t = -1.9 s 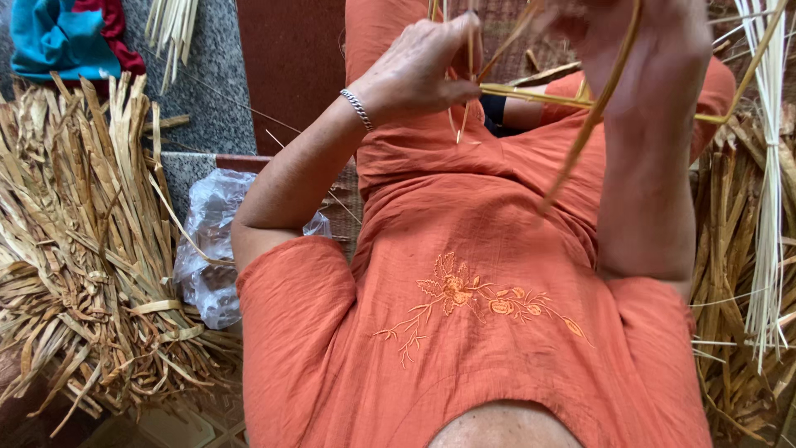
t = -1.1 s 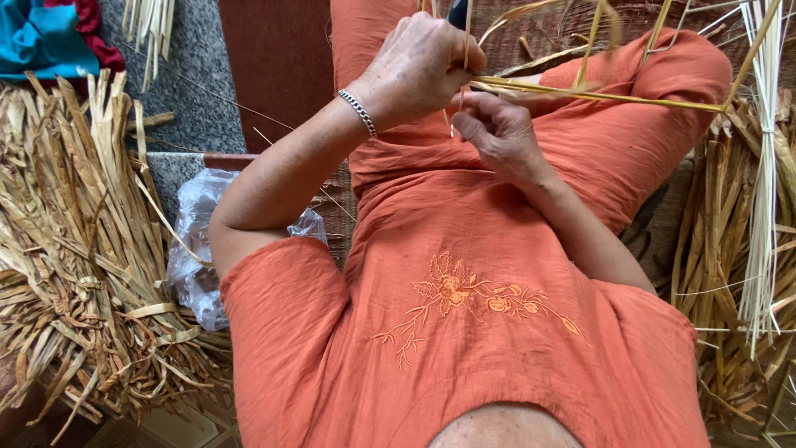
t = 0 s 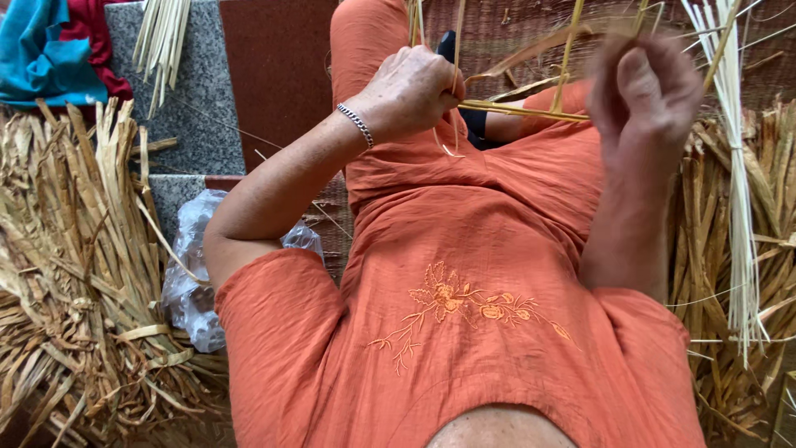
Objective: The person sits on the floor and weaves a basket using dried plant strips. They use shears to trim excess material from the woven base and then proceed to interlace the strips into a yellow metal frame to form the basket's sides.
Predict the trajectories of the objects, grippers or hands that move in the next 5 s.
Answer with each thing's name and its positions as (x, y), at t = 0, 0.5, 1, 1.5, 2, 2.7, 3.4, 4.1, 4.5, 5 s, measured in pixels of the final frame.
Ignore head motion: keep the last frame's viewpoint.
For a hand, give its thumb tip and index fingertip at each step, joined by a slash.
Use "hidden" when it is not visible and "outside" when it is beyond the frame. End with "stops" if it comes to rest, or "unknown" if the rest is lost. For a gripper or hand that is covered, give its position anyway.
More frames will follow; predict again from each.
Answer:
yellow metal frame: (566, 60) (549, 84) (560, 68) (556, 66) (562, 60) (563, 55) (534, 108) (567, 56) (562, 61) (557, 64)
flat brown dried plant strip: (547, 42) (518, 38) (459, 101) (485, 118) (467, 130) (544, 106) (582, 50) (475, 40) (484, 132) (516, 48)
left hand: (455, 96)/(459, 97) (444, 95)/(447, 99) (450, 105)/(453, 95) (448, 92)/(457, 79) (461, 85)/(463, 79) (458, 105)/(454, 81) (466, 107)/(461, 85) (453, 106)/(465, 80) (450, 110)/(460, 73) (462, 114)/(463, 105)
right hand: (617, 52)/(620, 33) outside (448, 144)/(448, 134) (446, 137)/(454, 134) (476, 144)/(479, 150) (559, 98)/(583, 102) (594, 18)/(558, 23) (478, 146)/(484, 118) (518, 133)/(509, 152) outside/(589, 12)

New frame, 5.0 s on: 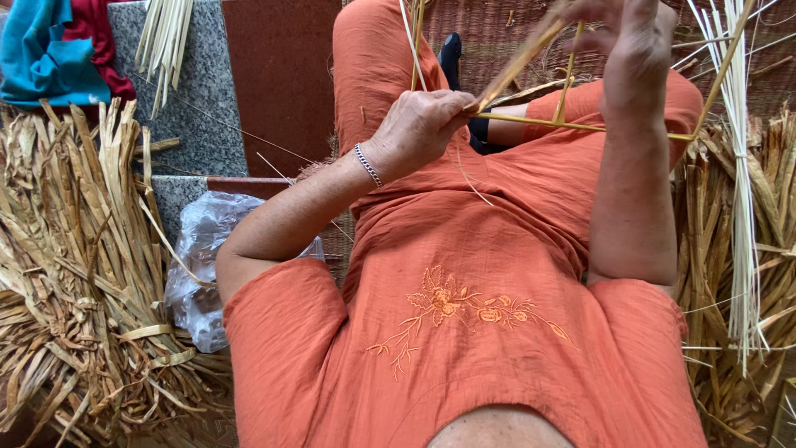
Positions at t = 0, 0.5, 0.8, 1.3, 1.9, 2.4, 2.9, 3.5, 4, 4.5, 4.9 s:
yellow metal frame: (571, 67) (566, 69) (565, 68) (575, 76) (572, 74) (591, 61) (618, 40) (658, 22) (608, 50) stops
flat brown dried plant strip: (529, 50) (497, 52) (475, 124) (513, 56) (474, 127) (479, 122) hidden hidden hidden hidden hidden
tied bundle of thin white sticks: (741, 174) (741, 174) (741, 174) (741, 174) (741, 174) (741, 174) (708, 223) (759, 197) (692, 128) (724, 168) (780, 222)
single thin white stick: hidden hidden hidden hidden hidden hidden hidden hidden hidden (569, 8) outside
left hand: (472, 116)/(473, 106) (468, 114)/(469, 101) (464, 113)/(472, 74) (480, 108)/(476, 100) (465, 104)/(473, 77) (454, 111)/(477, 93) (466, 117)/(482, 101) (543, 127)/(549, 117) (638, 69)/(648, 50) outside outside
right hand: outside/(605, 14) (481, 137)/(477, 122) (465, 162)/(471, 163) outside (471, 145)/(474, 138) (491, 165)/(498, 158) (706, 166)/(713, 168) (755, 154)/(757, 153) (710, 185)/(710, 191) (734, 193)/(742, 190) (782, 203)/(783, 204)

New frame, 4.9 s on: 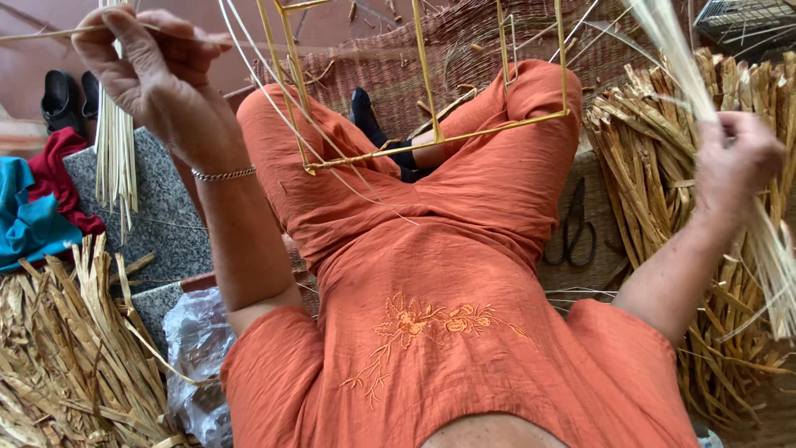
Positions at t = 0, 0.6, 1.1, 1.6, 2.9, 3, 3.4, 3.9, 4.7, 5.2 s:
yellow metal frame: (423, 65) (423, 65) (423, 65) (423, 65) (430, 127) (431, 127) (445, 94) (446, 91) (441, 88) (514, 111)
flat brown dried plant strip: hidden hidden hidden (395, 149) (455, 91) (458, 75) (401, 90) (406, 96) (416, 151) (413, 109)
tied bundle of thin white sticks: (715, 143) (596, 128) stops
single thin white stick: (211, 41) (335, 68) (374, 99) (345, 103) (360, 106) (363, 105) (380, 105) (405, 147) (394, 83) (428, 70)
left hand: (119, 24)/(136, 18) (112, 12)/(131, 10) (370, 105)/(377, 94) (322, 84)/(330, 80) (396, 132)/(385, 121) (397, 132)/(388, 123) (398, 138)/(405, 131) (388, 144)/(394, 139) (399, 126)/(400, 132) (394, 131)/(393, 124)
right hand: (711, 125)/(713, 126) (583, 138)/(575, 121) (451, 135)/(445, 137) (401, 166)/(400, 148) (469, 32)/(436, 51) (473, 29)/(428, 36) (428, 152)/(421, 155) (412, 159)/(414, 149) (426, 158)/(432, 154) (415, 83)/(427, 78)

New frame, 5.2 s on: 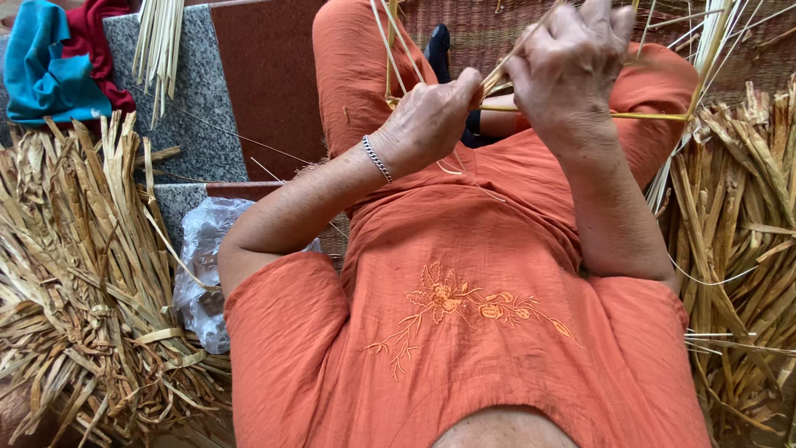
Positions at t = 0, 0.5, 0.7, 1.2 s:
yellow metal frame: (622, 109) (547, 65) (551, 59) (537, 65)
flat brown dried plant strip: (500, 77) (513, 62) (485, 127) (562, 66)
single thin white stick: (529, 35) (484, 48) (493, 42) (459, 153)
left hand: (467, 96)/(468, 88) (466, 112)/(468, 107) (469, 111)/(483, 69) (482, 103)/(481, 95)
right hand: (512, 48)/(530, 45) (473, 143)/(483, 124) (487, 149)/(493, 153) (596, 53)/(550, 48)

